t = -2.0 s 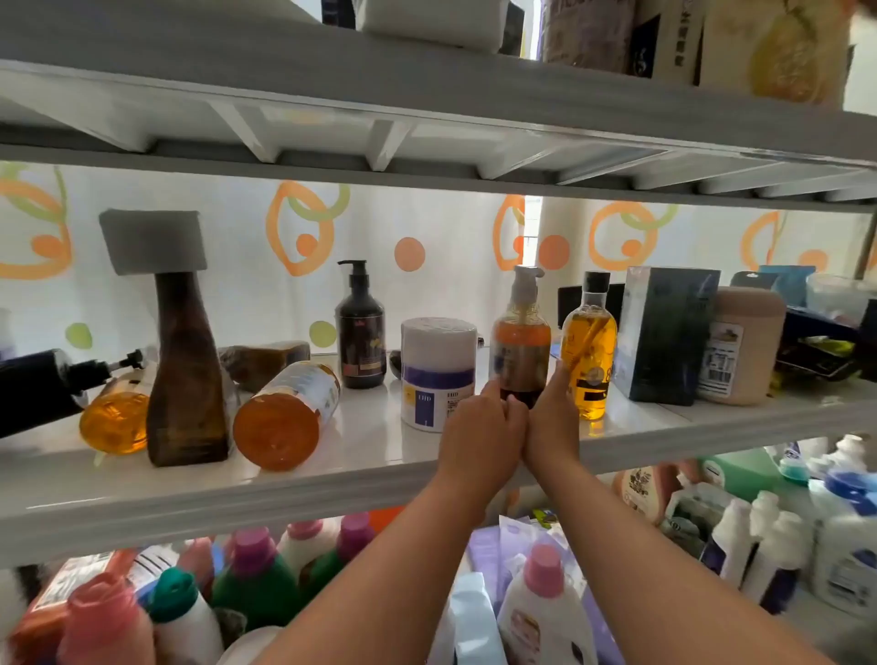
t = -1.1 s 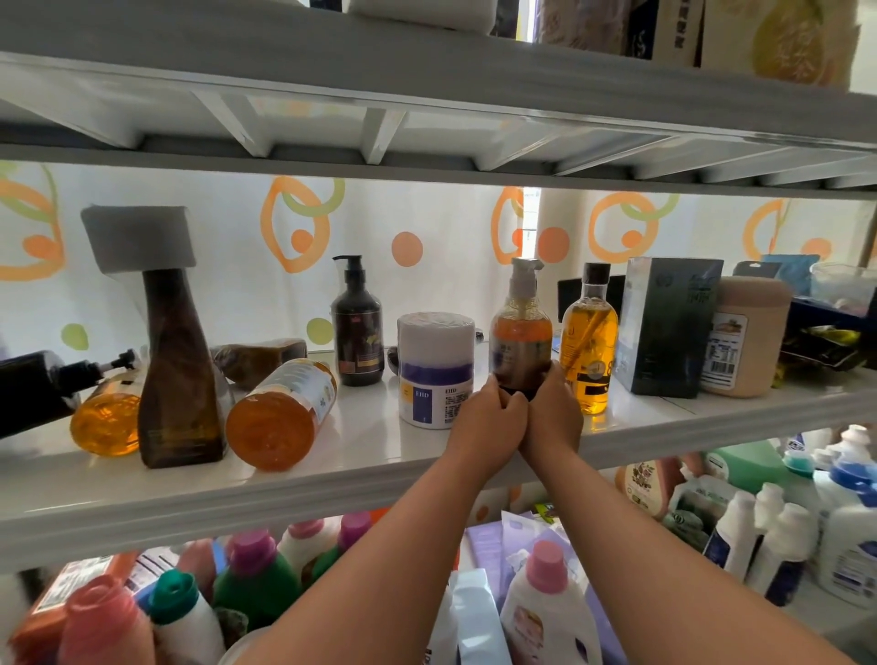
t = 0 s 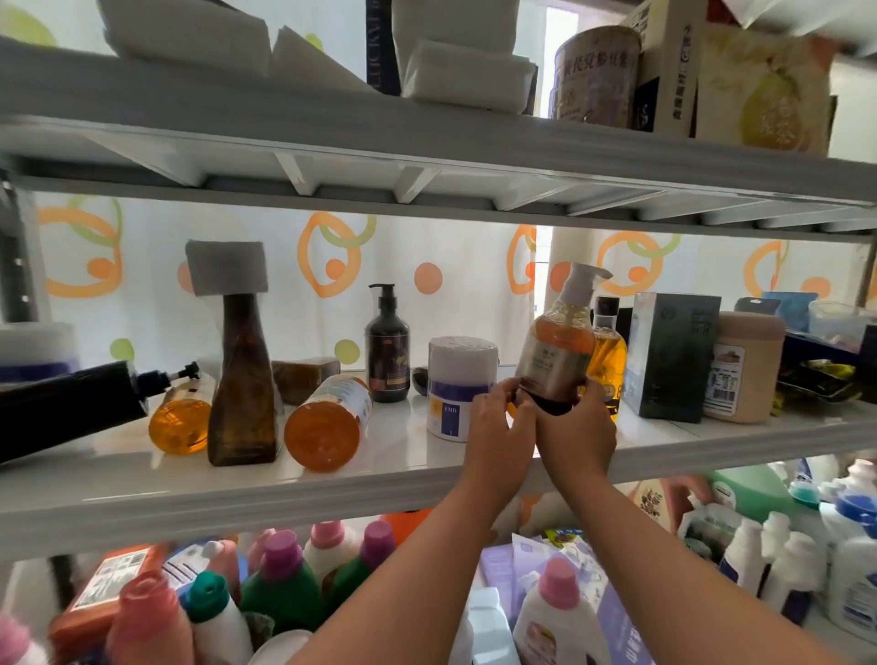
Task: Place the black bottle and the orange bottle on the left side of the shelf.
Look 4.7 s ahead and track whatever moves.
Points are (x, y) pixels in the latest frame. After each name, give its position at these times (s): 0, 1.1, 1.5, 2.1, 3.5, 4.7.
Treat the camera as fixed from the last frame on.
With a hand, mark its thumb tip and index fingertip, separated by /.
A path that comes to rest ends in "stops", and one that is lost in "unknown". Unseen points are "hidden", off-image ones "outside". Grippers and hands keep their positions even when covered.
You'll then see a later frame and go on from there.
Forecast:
amber pump bottle with beige label: (558, 357) (396, 325) (326, 331) (190, 348) (70, 397) (76, 399)
black ribbed pump bottle: (66, 410) (66, 410) (66, 410) (66, 410) (66, 410) (34, 406)
left hand: (531, 396)/(531, 380) (395, 366)/(360, 340) (321, 375)/(283, 345) (191, 396)/(146, 367) (63, 434)/(38, 409) (9, 438)/(24, 414)
right hand: (521, 389)/(566, 373) (369, 374)/(421, 346) (300, 375)/(354, 348) (158, 400)/(233, 368) (39, 446)/(108, 409) (32, 465)/(107, 414)

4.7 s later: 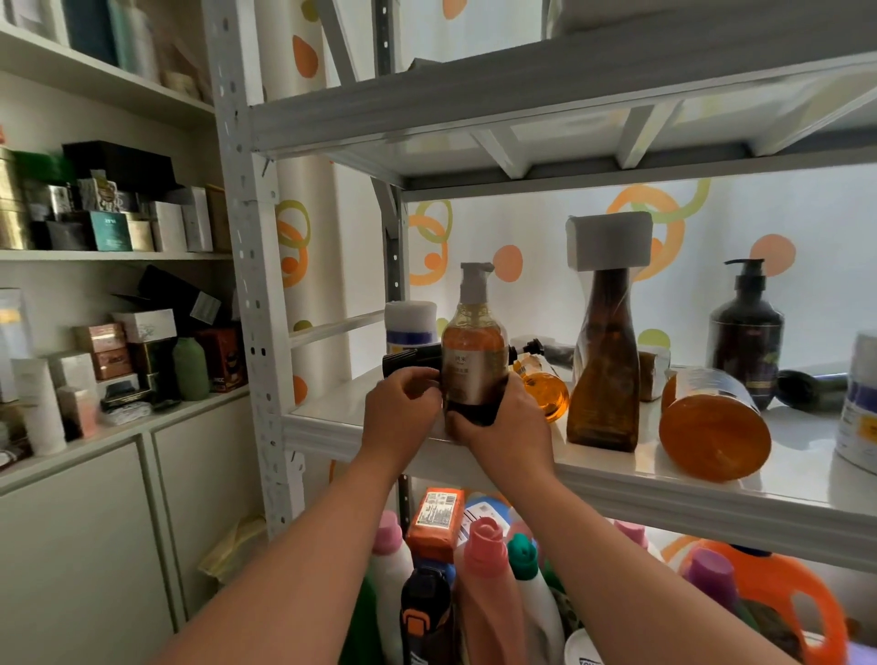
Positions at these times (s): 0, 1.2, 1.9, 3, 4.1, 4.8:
amber pump bottle with beige label: (474, 361) (462, 358) (417, 350) (417, 360) stops
black ribbed pump bottle: (415, 363) (391, 335) (351, 345) (348, 352) stops
orange pump bottle with white label: (713, 421) (713, 421) (713, 421) (694, 464) (748, 382) (761, 387)
left hand: (432, 385)/(437, 368) (411, 365)/(367, 342) (378, 366)/(331, 355) (663, 356)/(682, 384) (697, 386)/(692, 385) (792, 420)/(718, 393)
right hand: (448, 409)/(488, 377) (436, 405)/(475, 376) (394, 396)/(433, 372) (698, 338)/(741, 335) (703, 394)/(807, 358) (711, 429)/(811, 371)

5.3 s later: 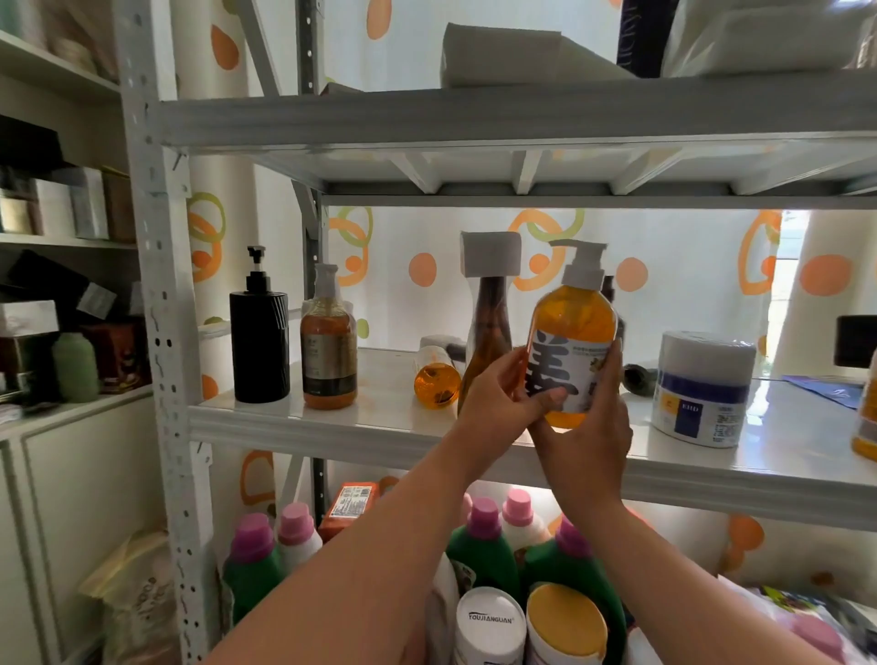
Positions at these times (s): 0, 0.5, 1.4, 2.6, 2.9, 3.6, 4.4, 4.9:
orange pump bottle with white label: (571, 350) (436, 341) (384, 355) stops
yellow bottle with black cap: (436, 378) (436, 378) (436, 378) (436, 378) (436, 378) (436, 355) stops
left hand: (564, 389)/(544, 345) (431, 382)/(407, 338) (385, 384)/(372, 354) (397, 380)/(387, 366) (396, 380)/(382, 362) (391, 379)/(371, 363) (393, 387)/(369, 366) (388, 382)/(363, 359)
right hand: (523, 390)/(615, 336) (407, 391)/(471, 324) (369, 393)/(413, 337) (389, 400)/(425, 334) (395, 387)/(425, 332) (414, 383)/(432, 348) (420, 381)/(430, 344) (420, 379)/(430, 349)

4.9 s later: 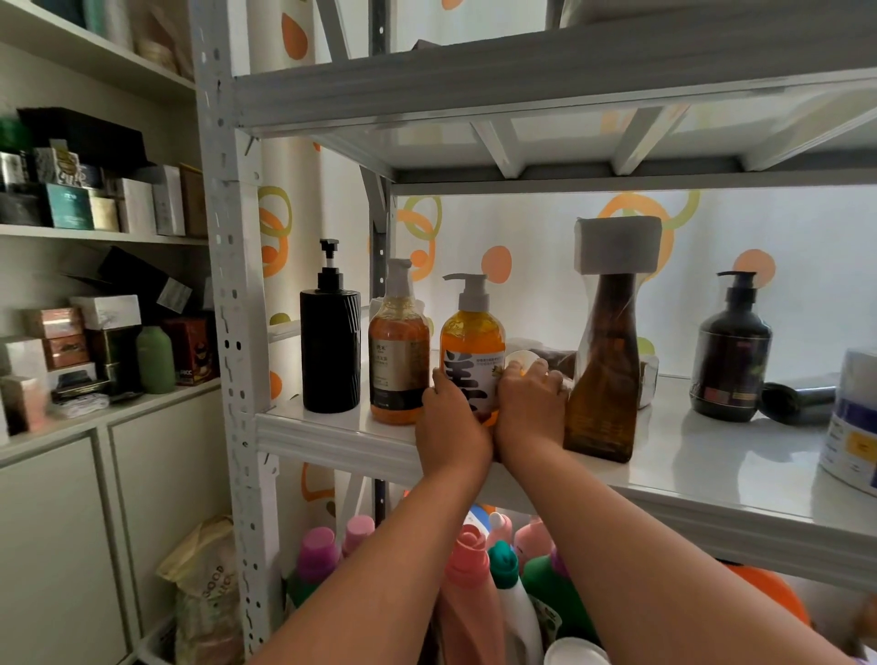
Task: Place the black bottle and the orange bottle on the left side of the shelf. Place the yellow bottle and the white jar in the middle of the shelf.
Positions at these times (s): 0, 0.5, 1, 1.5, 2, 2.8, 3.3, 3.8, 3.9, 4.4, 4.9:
yellow bottle with black cap: (525, 367) (531, 332) (547, 318) (570, 330) (621, 390) outside outside outside outside outside outside
left hand: (474, 398)/(444, 369) (470, 405)/(441, 369) (473, 404)/(435, 376) (539, 333)/(553, 349) (647, 406)/(598, 391) outside outside outside outside outside outside
right hand: (508, 394)/(519, 358) (500, 378)/(523, 314) (523, 362)/(539, 305) (549, 379)/(580, 324) (629, 471)/(672, 401) (862, 510)/outside outside outside outside outside outside

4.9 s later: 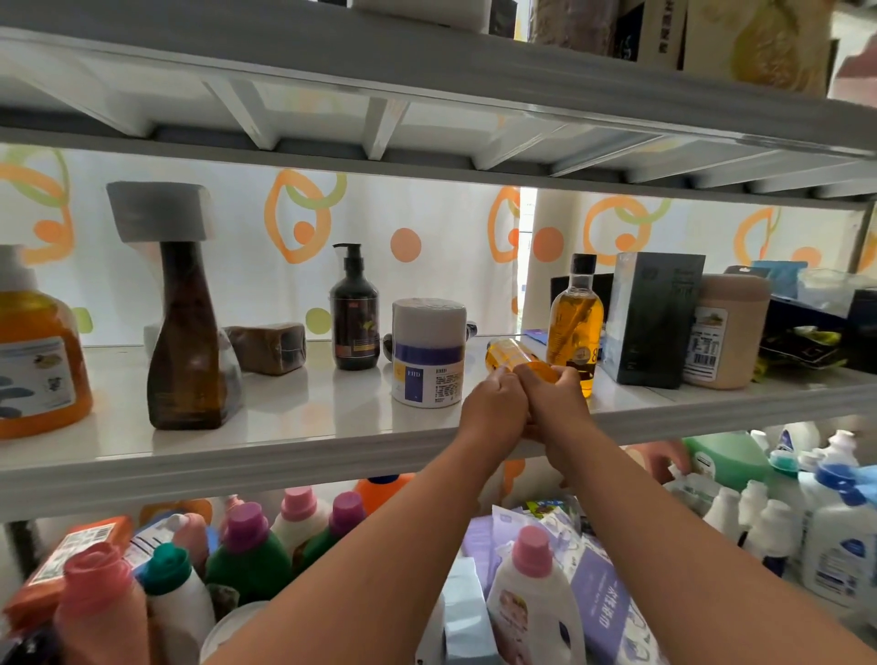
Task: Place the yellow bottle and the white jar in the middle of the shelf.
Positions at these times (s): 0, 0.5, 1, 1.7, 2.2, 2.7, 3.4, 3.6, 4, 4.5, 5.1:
white jar with blue band: (428, 352) (428, 352) (428, 352) (428, 352) (426, 351) (407, 351) (326, 358) (324, 360) stops
left hand: (517, 372)/(527, 372) (505, 371)/(513, 352) (519, 373)/(526, 355) (497, 367)/(512, 351) (373, 339)/(384, 337) (366, 344)/(388, 360) (272, 363)/(300, 391) (261, 365)/(289, 385) (259, 366)/(284, 392) stops
right hand: (512, 364)/(546, 364) (505, 391)/(554, 367) (517, 381)/(553, 373) (497, 374)/(551, 336) (399, 375)/(459, 326) (373, 383)/(438, 333) (303, 423)/(364, 328) (306, 425)/(353, 332) (293, 419)/(344, 337) (295, 421)/(348, 334) (301, 421)/(339, 347)

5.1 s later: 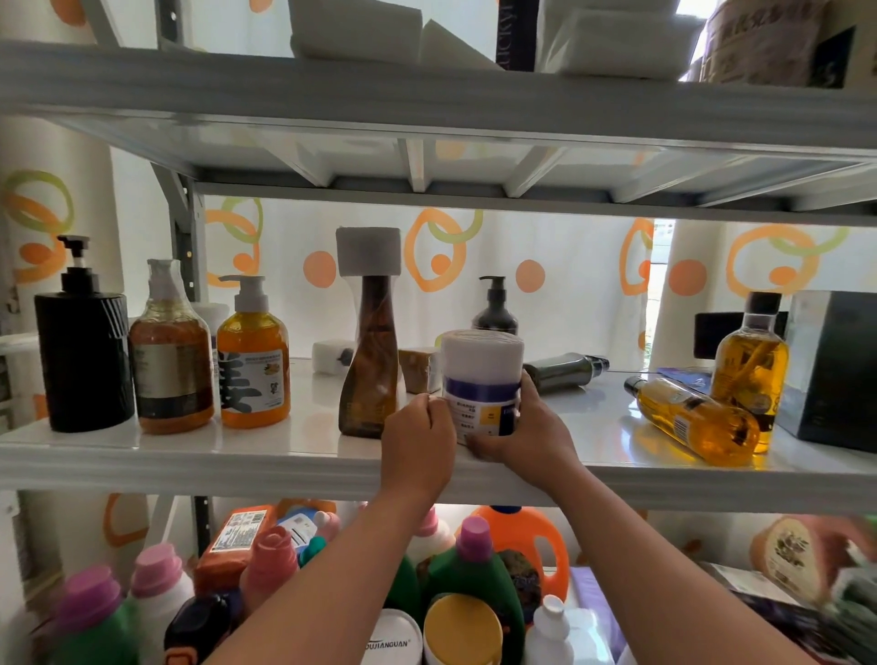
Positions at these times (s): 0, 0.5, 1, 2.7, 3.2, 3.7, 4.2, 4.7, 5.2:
white jar with blue band: (481, 387) (481, 386) (502, 387) (588, 394) stops
left hand: (431, 385)/(449, 407) (435, 386)/(454, 420) (456, 391)/(475, 413) (471, 380)/(488, 388) unknown
right hand: (466, 441)/(498, 374) (458, 437)/(498, 373) (472, 430)/(522, 380) (478, 409)/(489, 382) unknown

